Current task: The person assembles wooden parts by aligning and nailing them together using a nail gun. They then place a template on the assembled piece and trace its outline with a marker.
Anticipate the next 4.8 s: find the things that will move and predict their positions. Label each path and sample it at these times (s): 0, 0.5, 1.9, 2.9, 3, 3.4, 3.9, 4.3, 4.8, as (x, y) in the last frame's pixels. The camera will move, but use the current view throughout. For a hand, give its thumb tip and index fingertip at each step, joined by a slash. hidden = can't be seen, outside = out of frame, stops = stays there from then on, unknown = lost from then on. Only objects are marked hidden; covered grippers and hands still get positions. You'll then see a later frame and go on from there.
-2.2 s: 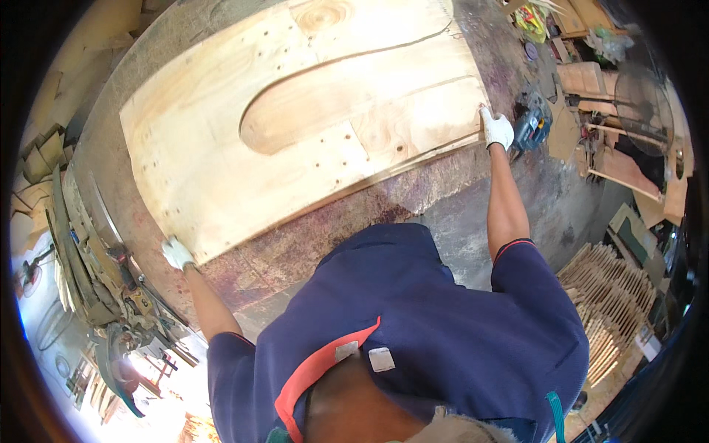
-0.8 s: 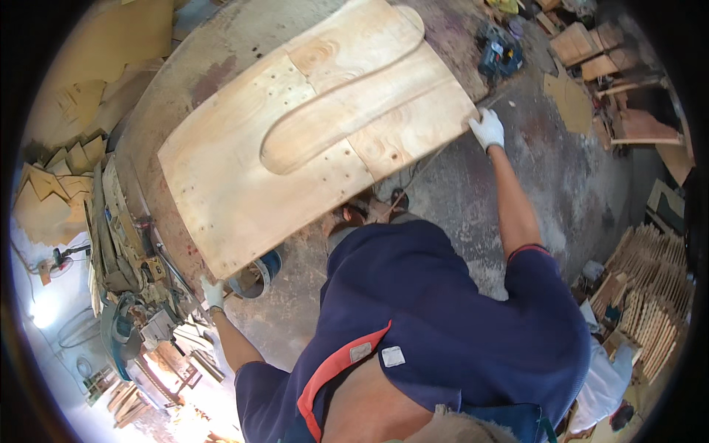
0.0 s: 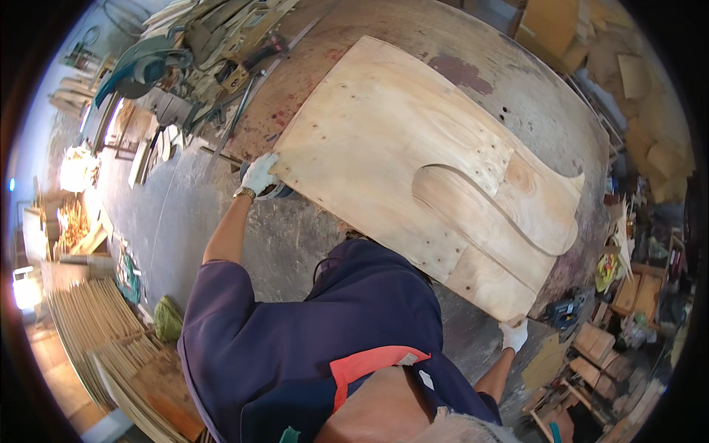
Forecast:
plywood panel with U-shaped slot: (432, 177) (431, 178) (439, 188) (445, 191) stops
left hand: (276, 179)/(275, 155) (274, 174)/(273, 152) (264, 172)/(261, 154) (258, 162)/(254, 155) (259, 161)/(255, 156) (256, 163)/(253, 158) (251, 154)/(254, 156) stops

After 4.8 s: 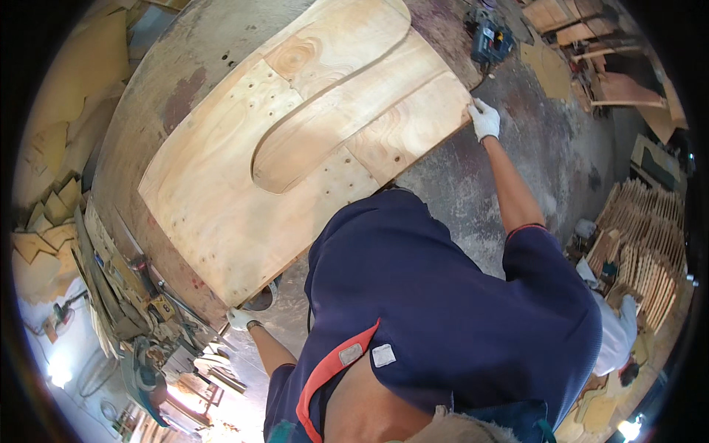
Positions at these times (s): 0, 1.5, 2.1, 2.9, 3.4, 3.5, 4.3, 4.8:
plywood panel with U-shaped slot: (290, 142) (294, 138) (301, 126) (299, 130) (298, 130) (297, 131) (295, 136) (291, 140)
left hand: (229, 306)/(232, 306) (233, 299)/(234, 298) (235, 297)/(236, 296) (239, 296)/(228, 287) (237, 297)/(230, 289) (236, 297)/(231, 289) (239, 297)/(230, 289) (236, 301)/(234, 301)
right hand: (469, 106)/(476, 100) (468, 87)/(475, 91) (466, 80)/(479, 83) (479, 108)/(466, 75) (481, 107)/(458, 76) (480, 107)/(458, 76) (479, 107)/(457, 75) (463, 91)/(475, 82)

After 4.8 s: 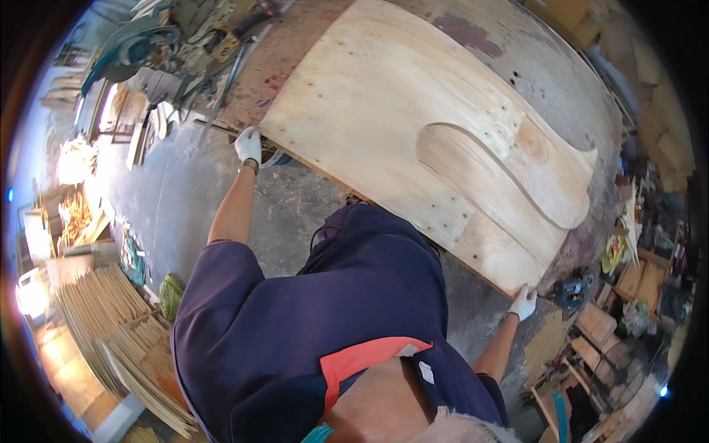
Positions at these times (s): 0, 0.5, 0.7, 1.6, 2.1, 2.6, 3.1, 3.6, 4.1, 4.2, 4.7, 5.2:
plywood panel with U-shaped slot: (438, 144) (441, 142) (440, 144) (455, 138) stops
left hand: (256, 130)/(254, 128) (256, 128)/(253, 127) (257, 129)/(255, 127) (299, 135)/(275, 151) (301, 135)/(279, 147) (300, 139)/(282, 143) (281, 139)/(270, 142) (464, 217)/(469, 193) (505, 275)/(527, 270) (505, 274)/(526, 268) (500, 271)/(532, 251) (486, 273)/(520, 255)
right hand: (525, 283)/(533, 289) (525, 286)/(529, 286) (527, 286)/(530, 286) (375, 189)/(381, 147) (378, 191)/(389, 149) (376, 190)/(387, 151) (368, 179)/(377, 162) (401, 330)/(400, 330) (328, 348)/(321, 343) (329, 342)/(322, 338) (388, 369)/(384, 368) (479, 345)/(479, 341)

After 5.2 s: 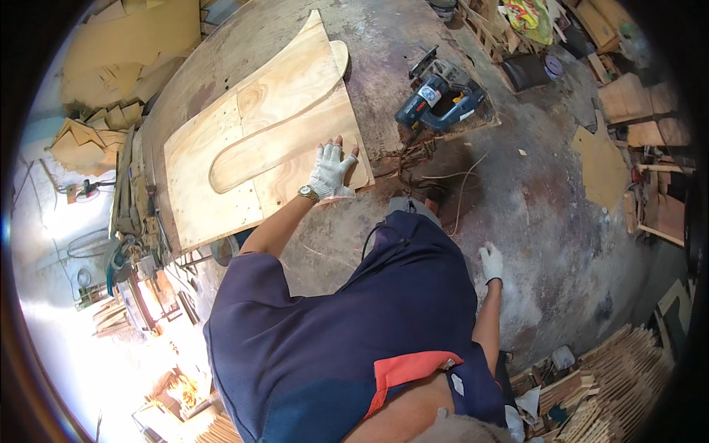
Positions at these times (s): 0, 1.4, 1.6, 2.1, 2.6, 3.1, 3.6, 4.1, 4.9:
pointed plywood offcut with orange stains: hidden outside outside outside outside outside outside (479, 205) (451, 249)
plain pointed plywood offcut: hidden hidden hidden hidden hidden outside outside (415, 186) (402, 248)
left hand: (352, 194)/(356, 148) (526, 99)/(521, 85) (524, 81)/(517, 70) (547, 89)/(537, 80) (559, 77)/(547, 72) (561, 91)/(546, 82) (559, 101)/(521, 76) (522, 244)/(485, 225) (437, 273)/(422, 257)
right hand: (480, 250)/(483, 246) (567, 144)/(568, 145) (560, 87)/(562, 86) outside (530, 11)/(528, 2) (548, 3)/outside (560, 43)/(560, 35) (556, 132)/(546, 115) (492, 119)/(467, 110)

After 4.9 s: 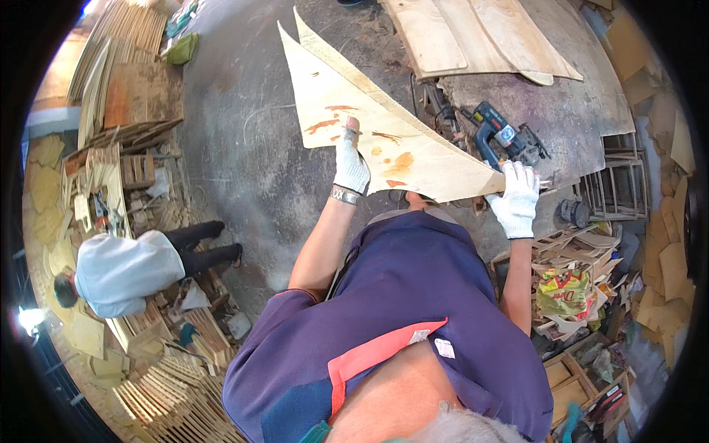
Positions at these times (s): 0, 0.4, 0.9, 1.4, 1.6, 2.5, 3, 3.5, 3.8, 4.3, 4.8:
pointed plywood offcut with orange stains: (371, 138) (371, 95) (359, 30) outside outside (572, 149) (568, 139) (571, 133) (572, 129) stops
plain pointed plywood offcut: (371, 94) (369, 50) (367, 17) (358, 1) outside outside stops
left hand: (350, 119)/(361, 113) (347, 71)/(356, 73) (333, 16)/(347, 25) outside outside (452, 0)/outside (524, 69)/(535, 64) (532, 85)/(543, 76) (532, 84)/(542, 75) (538, 86)/(546, 76) (395, 50)/(397, 55)
right hand: (493, 193)/(503, 166) (461, 146)/(474, 112) (410, 71)/(429, 69) (418, 46)/(425, 61) (455, 51)/(458, 63) (549, 134)/(542, 144) (543, 116)/(541, 131) (539, 110)/(533, 120) (537, 107)/(532, 114) (506, 97)/(509, 107) (478, 97)/(479, 104)

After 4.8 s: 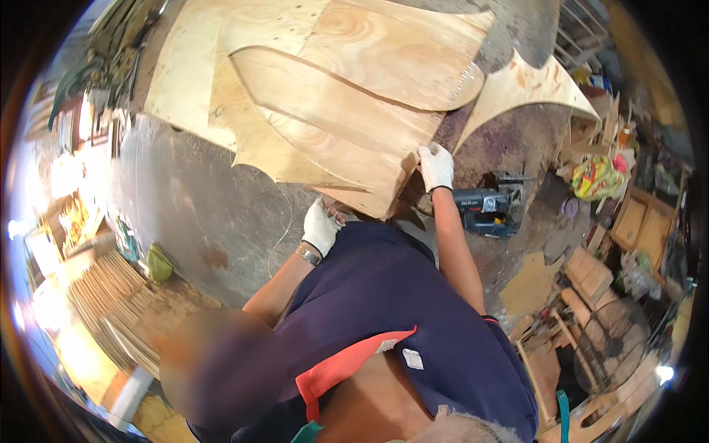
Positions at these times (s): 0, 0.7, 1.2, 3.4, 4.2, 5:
plywood panel with U-shaped slot: (294, 72) (289, 71) (278, 65) (281, 49) stops
large plain plywood sheet: (316, 100) (307, 99) (315, 98) (295, 78) stops
pointed plywood offcut with orange stains: (521, 86) (521, 86) (521, 86) (488, 67) (492, 66) (485, 60)
left hand: (324, 195)/(332, 202) (345, 186)/(354, 181) (302, 177)/(302, 172) (416, 73)/(426, 57) (417, 81)/(427, 58) (414, 83)/(427, 57)
right hand: (420, 147)/(424, 146) (430, 136)/(431, 145) (419, 122)/(433, 125) (493, 85)/(489, 91) (490, 89)/(494, 90) (479, 77)/(477, 83)

